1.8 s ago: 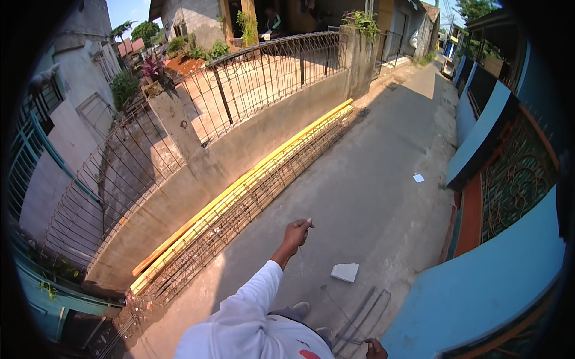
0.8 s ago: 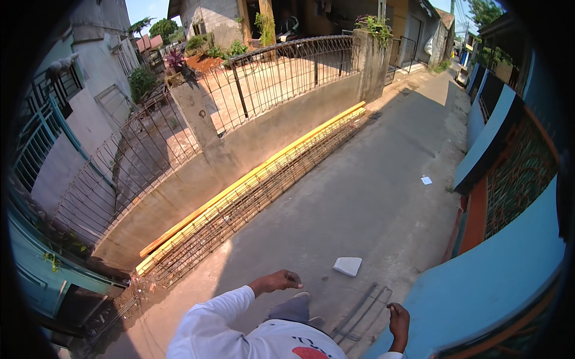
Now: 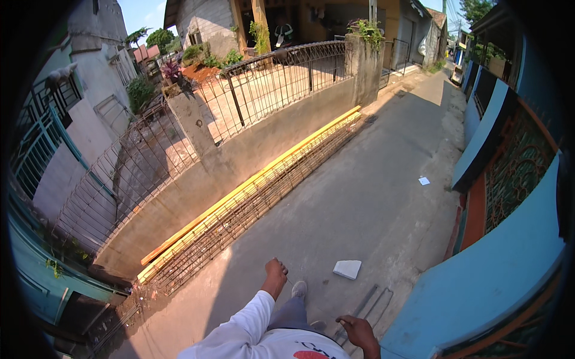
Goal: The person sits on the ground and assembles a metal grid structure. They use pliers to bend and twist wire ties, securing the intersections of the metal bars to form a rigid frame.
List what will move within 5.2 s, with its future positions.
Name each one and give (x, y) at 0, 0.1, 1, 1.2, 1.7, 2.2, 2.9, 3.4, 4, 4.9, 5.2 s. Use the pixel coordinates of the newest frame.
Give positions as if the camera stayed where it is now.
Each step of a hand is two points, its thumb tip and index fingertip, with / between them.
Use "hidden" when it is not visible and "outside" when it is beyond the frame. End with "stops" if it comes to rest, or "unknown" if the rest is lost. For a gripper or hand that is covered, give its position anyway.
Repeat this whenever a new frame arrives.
thin tie wire: (331, 323) (330, 323) (336, 297) (319, 304) (320, 311) (327, 305) (315, 297) (312, 299) (313, 298) (305, 297) (317, 300)
left hand: (274, 257)/(278, 259) (279, 258)/(282, 261) (309, 284)/(306, 290) (297, 274)/(300, 279) (320, 279)/(314, 280) (325, 305)/(319, 309) (304, 270)/(307, 274) (290, 253)/(293, 257) (278, 247)/(284, 252) (263, 245)/(269, 250) (268, 240)/(274, 246)
right hand: (343, 322)/(340, 321) (345, 321)/(342, 320) (353, 305)/(350, 304) (330, 311)/(327, 310) (326, 315)/(325, 314) (330, 304)/(332, 305) (320, 302)/(319, 299) (321, 308)/(314, 311) (325, 310)/(321, 312) (323, 316)/(317, 321) (333, 313)/(327, 316)

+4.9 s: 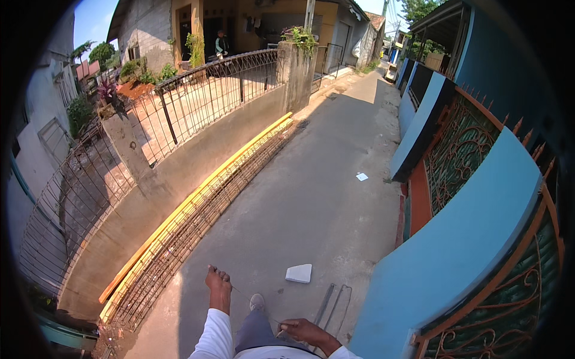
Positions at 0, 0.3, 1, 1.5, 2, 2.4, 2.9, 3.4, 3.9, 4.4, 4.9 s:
thin tie wire: (261, 310) (273, 311) (267, 271) (293, 241) (340, 261) (299, 347) outside outside hidden hidden hidden
left hand: (208, 264)/(214, 268) (211, 259)/(218, 263) (212, 243)/(221, 248) (252, 223)/(268, 231) (261, 270)/(257, 267) (236, 277)/(234, 278) (213, 287)/(218, 289) (221, 291)/(220, 300) (239, 291)/(236, 305) (236, 283)/(233, 297) (239, 276)/(235, 288)
right hand: (283, 326)/(279, 332) (292, 321)/(287, 325) (288, 306)/(289, 295) (313, 241)/(308, 237) (338, 273)/(340, 272) (296, 352)/(292, 353) outside outside (321, 349)/(320, 349) (322, 338)/(320, 339) (314, 332)/(312, 333)

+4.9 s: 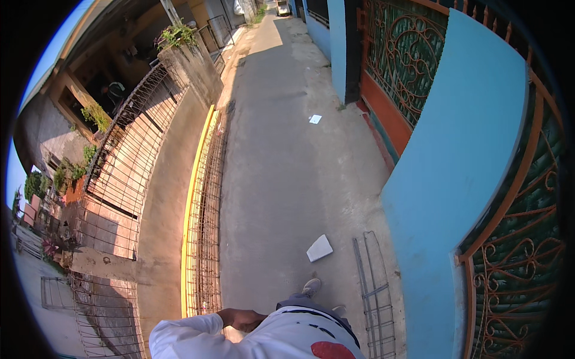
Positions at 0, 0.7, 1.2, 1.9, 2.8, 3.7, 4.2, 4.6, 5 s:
thin tie wire: hidden hidden hidden hidden (386, 358) (337, 325) (376, 327) (387, 333) (381, 319)
left hand: (271, 317)/(275, 325) (276, 295)/(263, 311) (293, 304)/(285, 299) (292, 310)/(290, 311) (278, 329)/(272, 327) (348, 302)/(345, 302) (373, 279)/(372, 278) (374, 284)/(372, 284) (367, 285)/(369, 284)
right hand: (365, 320)/(364, 320) outside (327, 344)/(326, 345) outside/(306, 356) outside (351, 323)/(348, 319) (375, 327)/(374, 322) (385, 333)/(386, 329) (383, 321)/(384, 317)

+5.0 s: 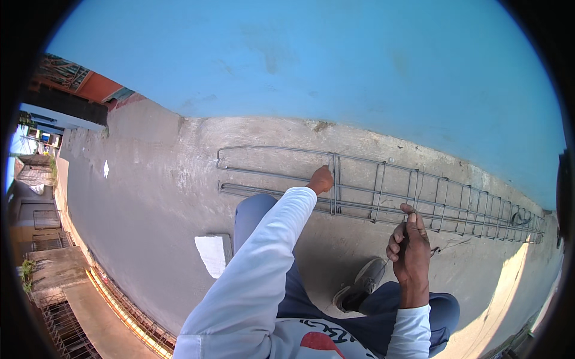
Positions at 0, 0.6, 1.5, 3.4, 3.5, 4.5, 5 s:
thin tie wire: (404, 220) (359, 221) (336, 217) (347, 222) (347, 222) (328, 240) (326, 240)
rectangular steel stirrup: (331, 184) (305, 179) stops
left hand: (323, 189)/(323, 183) (306, 171)/(304, 168) (337, 160)/(337, 151) (336, 211)/(331, 209) (335, 211)/(330, 210) (329, 208)/(325, 206) (334, 211)/(328, 207)
right hand: (415, 216)/(404, 208) (360, 229)/(353, 228) (333, 216)/(338, 211) (347, 212)/(350, 207) (348, 212)/(349, 207) (328, 238)/(328, 233) (334, 218)/(334, 216)

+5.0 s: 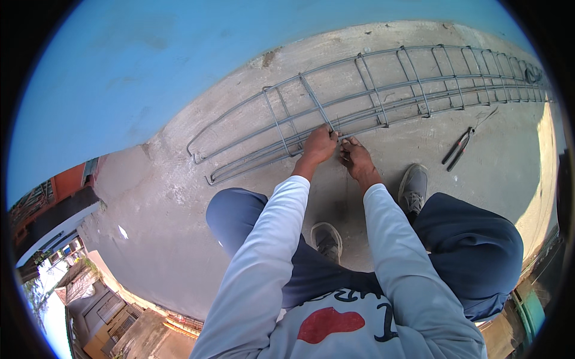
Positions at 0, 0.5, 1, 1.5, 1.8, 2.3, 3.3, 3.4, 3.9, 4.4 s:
thin tie wire: (347, 171) (340, 172) (343, 175) (345, 172) (345, 167) (340, 151) (335, 145) (338, 142) (335, 150) (337, 157)
left hand: (338, 134)/(330, 134) (339, 132)/(330, 132) (337, 132)/(332, 133) (335, 132)/(332, 133) (337, 147)/(336, 138) (335, 145)/(333, 136) (330, 129)/(331, 128) (329, 130)/(329, 127) (332, 143)/(333, 140) (336, 149)/(339, 139)
right hand: (343, 142)/(342, 139) (344, 130)/(342, 134) (341, 132)/(342, 137) (338, 140)/(343, 144) (338, 140)/(340, 144) (339, 141)/(346, 146) (337, 148)/(337, 148) (337, 149)/(336, 148) (337, 147)/(337, 146) (341, 158)/(340, 154)

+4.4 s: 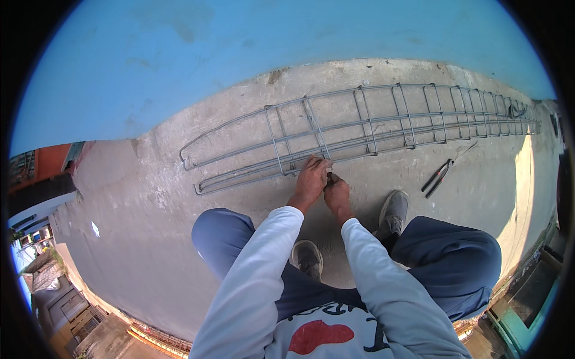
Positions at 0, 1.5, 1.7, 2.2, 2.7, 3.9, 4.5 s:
thin tie wire: (327, 178) (332, 187) (332, 187) (332, 187) (332, 187) (332, 187) (313, 189)
pliers with red and black handles: (438, 178) (438, 178) (438, 178) (439, 176) (434, 175) (349, 174) (342, 179)
long gray rebar cage: (386, 118) (371, 117) stops
rectangular steel stirrup: (279, 139) (273, 137) (272, 133) stops
left hand: (324, 171)/(329, 162) (244, 108)/(249, 108) (250, 102)/(249, 105) (325, 118)/(301, 116) (316, 121)/(307, 115) (333, 145)/(323, 151) (334, 144)/(325, 149)
right hand: (327, 180)/(326, 176) (353, 154)/(348, 151) (349, 153)/(346, 149) (422, 172)/(439, 181) (423, 187)/(438, 182) (362, 196)/(359, 174) (348, 201)/(351, 192)

